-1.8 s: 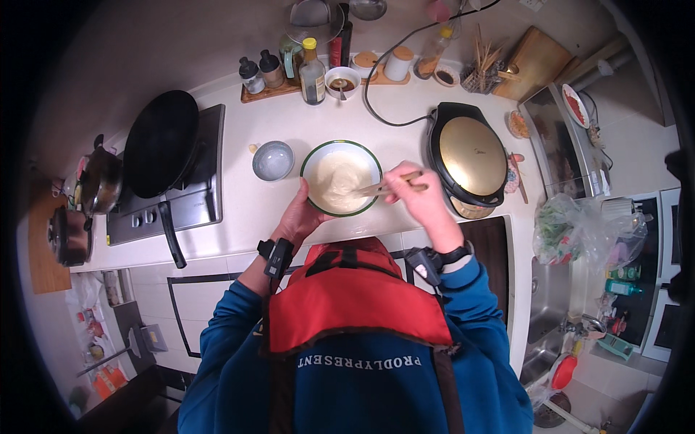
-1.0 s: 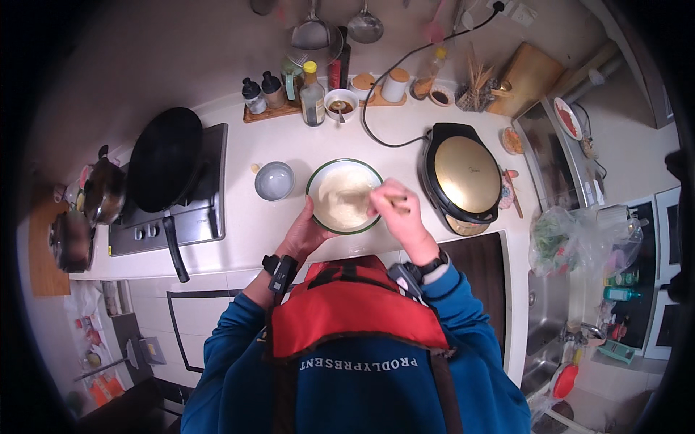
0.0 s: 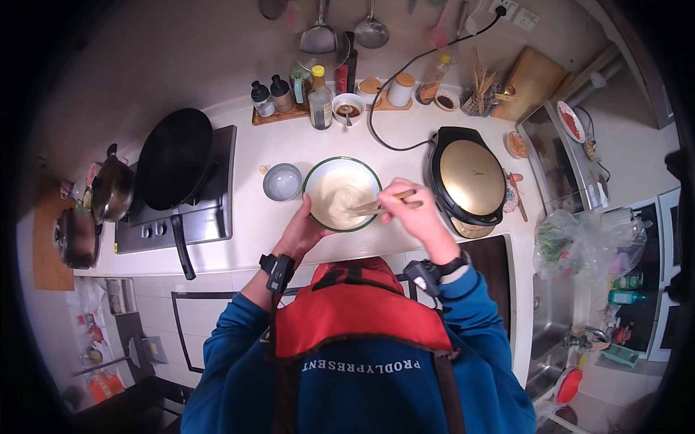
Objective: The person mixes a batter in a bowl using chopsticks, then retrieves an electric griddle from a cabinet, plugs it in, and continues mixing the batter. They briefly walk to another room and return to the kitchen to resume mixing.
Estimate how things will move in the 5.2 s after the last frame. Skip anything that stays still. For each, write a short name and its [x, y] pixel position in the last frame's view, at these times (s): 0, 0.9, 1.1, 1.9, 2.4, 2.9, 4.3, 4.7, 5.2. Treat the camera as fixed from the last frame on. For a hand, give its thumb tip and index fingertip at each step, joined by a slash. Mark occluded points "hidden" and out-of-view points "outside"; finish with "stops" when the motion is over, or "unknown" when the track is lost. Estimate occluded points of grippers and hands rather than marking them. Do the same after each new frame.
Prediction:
pair of wooden chopsticks: [383, 204] [389, 204] [387, 195] [398, 186] [385, 208] [376, 203] [371, 208] [376, 206] [395, 197]
left hand: [306, 191]/[333, 190] [309, 194]/[335, 192] [312, 196]/[339, 194] [310, 197]/[335, 196] [307, 197]/[332, 195] [307, 199]/[333, 197] [312, 202]/[335, 202] [317, 205]/[338, 204] [318, 211]/[335, 213]
right hand: [377, 194]/[376, 201] [388, 185]/[387, 194] [389, 189]/[388, 197] [392, 185]/[391, 192] [383, 196]/[382, 204] [381, 196]/[381, 203] [380, 203]/[379, 208] [377, 202]/[375, 211] [400, 195]/[396, 199]

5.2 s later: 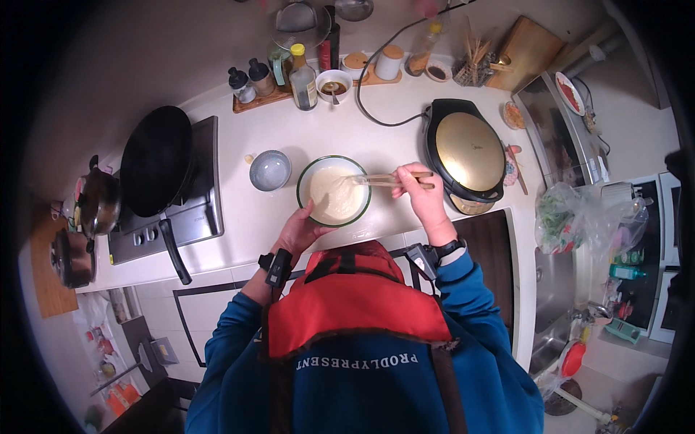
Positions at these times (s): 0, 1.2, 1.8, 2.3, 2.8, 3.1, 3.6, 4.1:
pair of wooden chopsticks: [391, 180] [368, 197] [361, 203] [364, 210] stops
small gray-blue bowl: [270, 170] [270, 170] [270, 170] [271, 172] [267, 179] [400, 212] [560, 292] [584, 300]
left hand: [309, 199]/[328, 198] [315, 195]/[331, 195] [314, 193]/[331, 194] [269, 187]/[273, 186] [268, 195]/[277, 190] [387, 235]/[388, 216] [544, 287]/[544, 278] [571, 290]/[569, 289]
right hand: [397, 177]/[392, 181] [398, 191]/[390, 193] [383, 206]/[374, 204] [365, 236]/[360, 232] [420, 276]/[415, 273] [473, 317]/[468, 312] [546, 327]/[544, 323] [569, 313]/[575, 310]

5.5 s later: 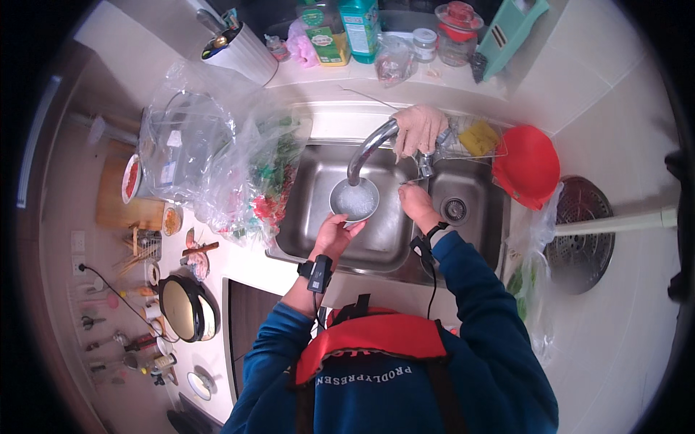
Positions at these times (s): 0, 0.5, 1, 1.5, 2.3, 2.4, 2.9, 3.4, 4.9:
pair of wooden chopsticks: [207, 386] [207, 386] [207, 386] [207, 386] [195, 381] [194, 382] [195, 385] [189, 389] [205, 382]
small gray-blue bowl: [354, 199] [354, 206] [285, 316] [234, 412] [205, 409] [203, 404] [198, 393] stops
left hand: [347, 215]/[350, 208] [348, 223]/[355, 214] [288, 330]/[284, 310] [243, 421]/[237, 415] [212, 415]/[209, 412] [209, 412]/[206, 409] [202, 402]/[197, 398] [200, 403]/[197, 397] [210, 393]/[212, 386]
right hand: [400, 191]/[402, 193] [393, 183]/[395, 176] [369, 262]/[365, 259] [262, 371]/[261, 370] [197, 374]/[200, 374] [195, 374]/[198, 375] [196, 378]/[199, 376] [192, 381]/[193, 379] [202, 366]/[206, 370]

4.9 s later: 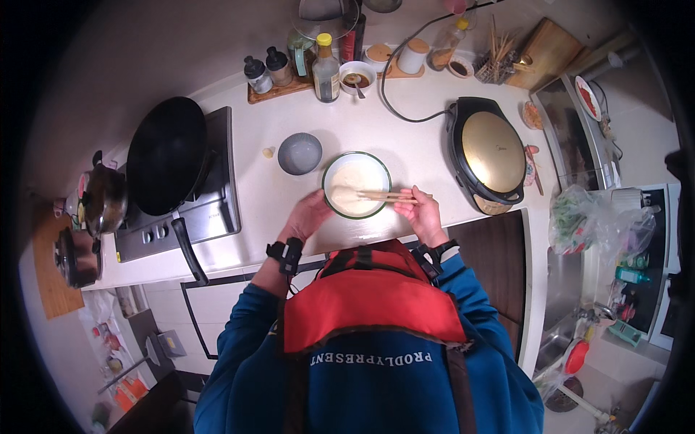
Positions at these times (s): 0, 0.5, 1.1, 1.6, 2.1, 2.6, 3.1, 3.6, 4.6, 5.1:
pair of wooden chopsticks: [388, 197] [400, 183] [404, 147] [383, 185] [402, 179] [407, 156] [394, 160] [388, 177] [383, 191] [405, 170]
left hand: [318, 189]/[329, 188] [339, 194]/[353, 192] [336, 193]/[350, 189] [333, 191]/[346, 185] [330, 189]/[344, 186] [325, 190]/[342, 186] [324, 191]/[341, 188] [328, 190]/[343, 187] stops
right hand: [417, 186]/[403, 190] [419, 171]/[412, 174] [420, 132]/[414, 137] [418, 166]/[409, 173] [422, 157]/[414, 165] [423, 143]/[416, 147] [425, 147]/[415, 154] [424, 162]/[413, 168] [381, 183]/[381, 185] [389, 166]/[390, 172]

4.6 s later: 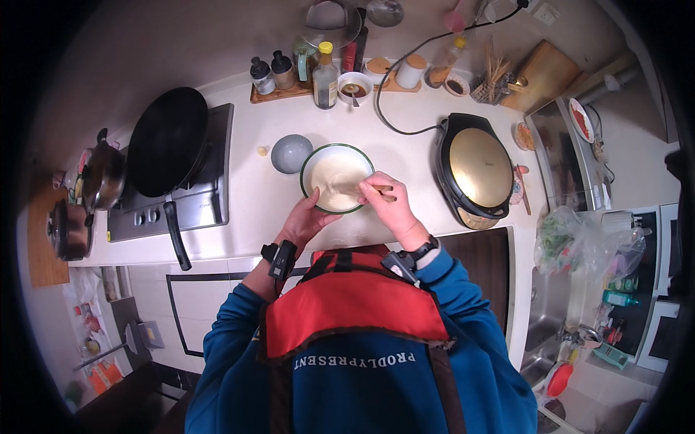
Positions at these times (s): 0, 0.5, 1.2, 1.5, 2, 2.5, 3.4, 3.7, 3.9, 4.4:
pair of wooden chopsticks: [364, 191] [386, 172] [369, 173] [368, 178] [380, 160] [384, 166] [388, 173] [392, 172] [378, 191] [374, 186]
right hand: [364, 184]/[364, 187] [372, 168]/[373, 175] [369, 166]/[369, 171] [369, 167]/[370, 172] [375, 162]/[375, 168] [371, 161]/[371, 166] [377, 170]/[377, 179] [381, 171]/[380, 178] [374, 178]/[374, 183] [380, 174]/[380, 180]

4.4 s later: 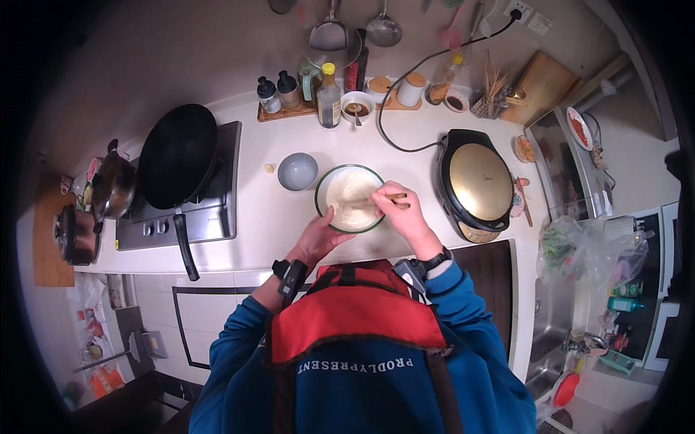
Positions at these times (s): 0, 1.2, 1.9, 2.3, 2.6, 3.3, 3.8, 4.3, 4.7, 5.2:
pair of wooden chopsticks: [376, 202] [386, 202] [391, 184] [383, 203] [384, 212] [404, 194] [388, 210] [385, 201] [395, 207] [392, 198]
right hand: [381, 191]/[381, 196] [382, 188]/[383, 197] [391, 183]/[388, 190] [387, 194]/[385, 198] [386, 201]/[387, 207] [401, 187]/[397, 192] [389, 197]/[386, 202] [394, 196]/[391, 202] stops

